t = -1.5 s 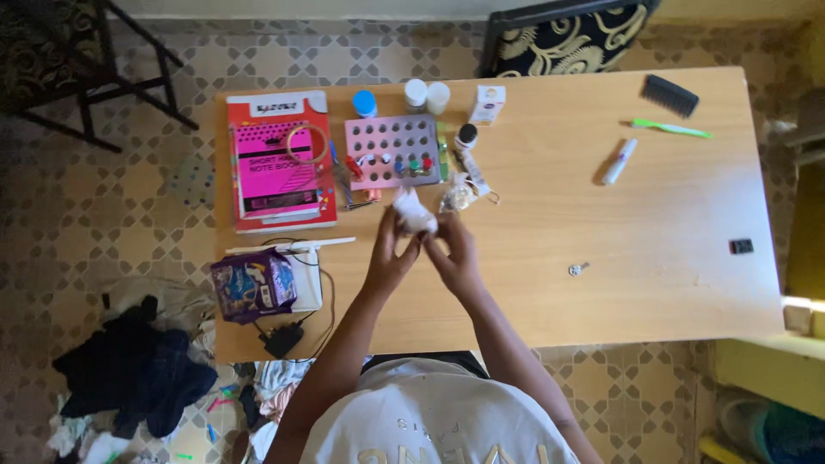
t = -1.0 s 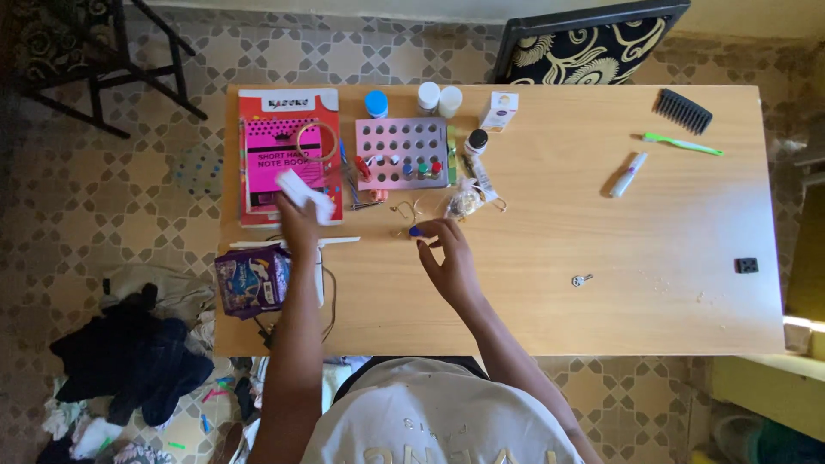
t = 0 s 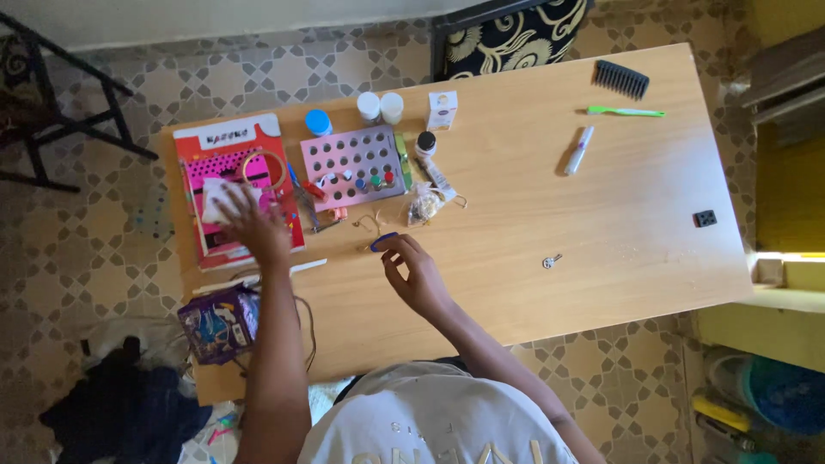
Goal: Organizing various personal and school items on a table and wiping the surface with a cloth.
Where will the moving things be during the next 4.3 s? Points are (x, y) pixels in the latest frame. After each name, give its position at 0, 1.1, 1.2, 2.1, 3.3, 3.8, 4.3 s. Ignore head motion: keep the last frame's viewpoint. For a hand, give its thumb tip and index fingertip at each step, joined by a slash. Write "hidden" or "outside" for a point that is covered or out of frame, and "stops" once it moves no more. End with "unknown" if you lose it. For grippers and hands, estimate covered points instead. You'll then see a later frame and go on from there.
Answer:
purple plastic packet: (219, 324) (219, 324) (219, 324) (237, 318) (217, 289) (263, 281) (268, 294)
white router with antennas: (283, 311) (283, 311) (283, 311) (295, 300) (283, 265) (314, 268) (314, 288)
left hand: (272, 202)/(241, 185) (250, 269)/(215, 256) (240, 289)/(210, 278) (239, 297)/(232, 286) (228, 268)/(235, 248) (259, 264)/(268, 250) (256, 279)/(267, 270)
right hand: (387, 260)/(377, 248) (315, 258)/(310, 232) (306, 274)/(297, 248) (296, 296)/(300, 260) (301, 271)/(327, 226) (318, 271)/(345, 241) (323, 277)/(341, 252)

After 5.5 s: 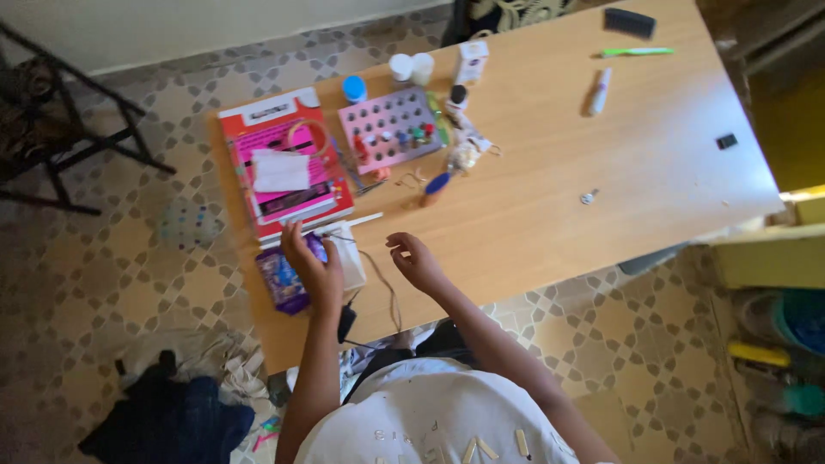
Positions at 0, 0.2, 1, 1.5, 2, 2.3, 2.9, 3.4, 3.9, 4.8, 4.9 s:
small silver key: (588, 197) (588, 197) (584, 203) (561, 201) (488, 211) (485, 193) (501, 179) stops
white and lilac pen-shaped tube: (599, 92) (599, 92) (599, 92) (599, 92) (599, 92) (599, 92) (571, 127) (511, 173) (517, 177) stops
green toothbrush: (638, 52) (638, 52) (638, 52) (638, 52) (638, 52) (638, 52) (638, 52) (638, 52) (638, 52) (581, 94) (549, 121)
left hand: (325, 238)/(297, 221) (379, 229)/(363, 216) (529, 219)/(521, 204) (523, 217)/(514, 202) (483, 212)/(483, 210) (476, 201)/(464, 199) (509, 188)/(500, 189) (504, 192)/(497, 186) (550, 150)/(547, 138) (574, 125)/(569, 111) (558, 130)/(549, 124)
right hand: (394, 251)/(391, 237) (434, 240)/(430, 230) (570, 210)/(579, 196) (546, 211)/(555, 201) (527, 193)/(527, 182) (580, 139)/(586, 127) (554, 147)/(556, 153) (503, 205)/(503, 203) (596, 129)/(597, 124) (582, 108)/(580, 111) (552, 135)/(549, 134)

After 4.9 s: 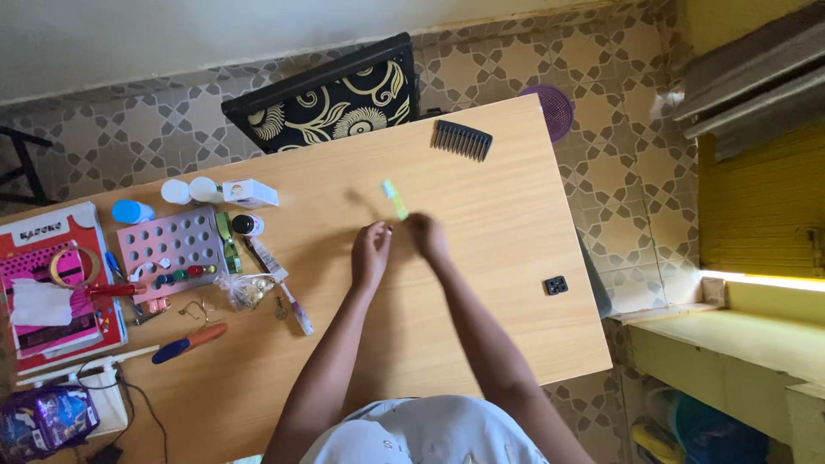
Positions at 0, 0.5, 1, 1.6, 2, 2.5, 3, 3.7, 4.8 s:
green toothbrush: (400, 210) (333, 236) (334, 237) (308, 253) (302, 263) (299, 260) (301, 260) (295, 255) hidden
black wide-tooth comb: (462, 140) (462, 140) (460, 145) (337, 241) (309, 267) (297, 274) (295, 271) (295, 271) hidden
left hand: (391, 231)/(385, 222) (340, 236)/(337, 238) (334, 239)/(322, 229) (314, 256)/(305, 251) (311, 263)/(302, 263) (315, 273)/(306, 257) (329, 278)/(318, 256) (339, 282)/(326, 253) outside
right hand: (409, 222)/(408, 219) (431, 191)/(440, 175) (473, 162)/(498, 134) (348, 260)/(370, 245) (327, 279)/(352, 258) (326, 290)/(335, 258) (364, 248)/(363, 232) (364, 284)/(370, 270) outside

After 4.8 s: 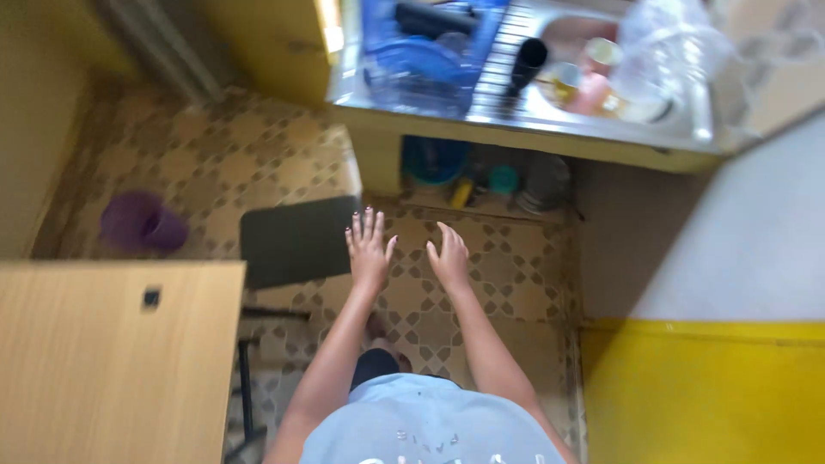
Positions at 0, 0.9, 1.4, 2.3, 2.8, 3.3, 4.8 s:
beige cleaning cloth: hidden (495, 151) (459, 174) (473, 182) (520, 160) (509, 206) (170, 377)
left hand: (395, 236)/(377, 210) (505, 194)/(504, 167) (464, 191)/(460, 172) (464, 165)/(462, 166) (487, 147)/(485, 144) (485, 236)/(476, 204) (136, 463)/(129, 455)
right hand: (428, 242)/(441, 222) (514, 177)/(515, 172) (463, 185)/(462, 186) (490, 170)/(470, 169) (555, 160)/(547, 132) (533, 195)/(526, 183) (201, 281)/(189, 287)

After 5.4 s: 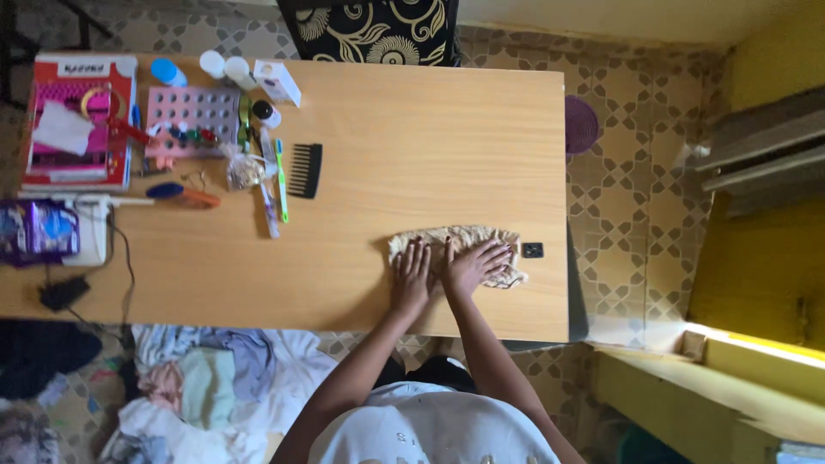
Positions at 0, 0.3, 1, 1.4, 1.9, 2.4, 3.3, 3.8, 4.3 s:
beige cleaning cloth: (455, 255) (474, 235) (506, 181) (505, 137) (425, 161) (394, 221) (468, 262) (510, 296) (421, 280)
left hand: (435, 270)/(427, 243) (445, 271)/(444, 243) (483, 233)/(477, 198) (490, 199)/(486, 167) (456, 240)/(439, 205) (436, 307)/(421, 268) (452, 362)/(452, 307) (456, 334)/(467, 306) (383, 321)/(390, 301)
right hand: (448, 238)/(498, 239) (468, 213)/(515, 216) (503, 154)/(551, 157) (487, 110)/(529, 96) (396, 163)/(406, 123) (366, 240)/(370, 199) (451, 260)/(461, 233) (506, 290)/(535, 281) (408, 283)/(429, 259)

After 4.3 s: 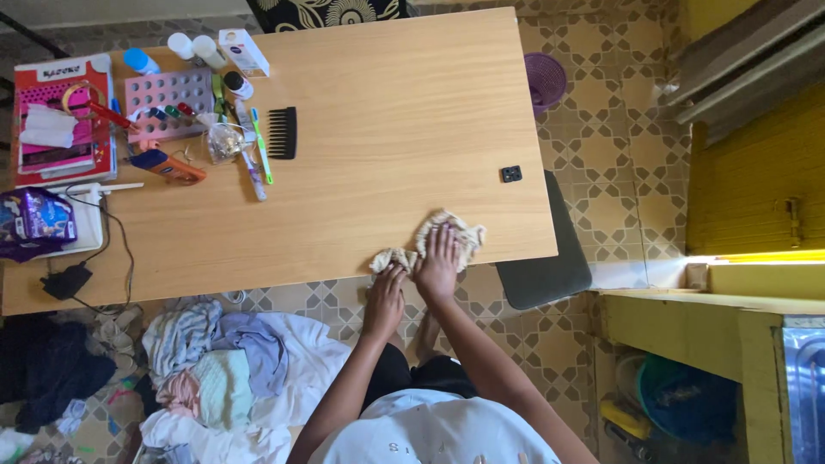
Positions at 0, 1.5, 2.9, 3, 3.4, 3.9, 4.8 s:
beige cleaning cloth: (432, 246) (379, 215) (286, 235) (271, 242) (219, 262) (245, 286) (486, 231)
left hand: (400, 292)/(405, 271) (366, 268)/(357, 248) (264, 274)/(257, 263) (251, 281)/(245, 268) (211, 309)/(203, 301) (226, 310)/(221, 306) (374, 261)/(376, 249)
right hand: (420, 252)/(437, 225) (349, 222)/(384, 193) (258, 249)/(274, 216) (245, 256)/(260, 222) (196, 291)/(197, 252) (241, 309)/(219, 289) (473, 221)/(498, 202)

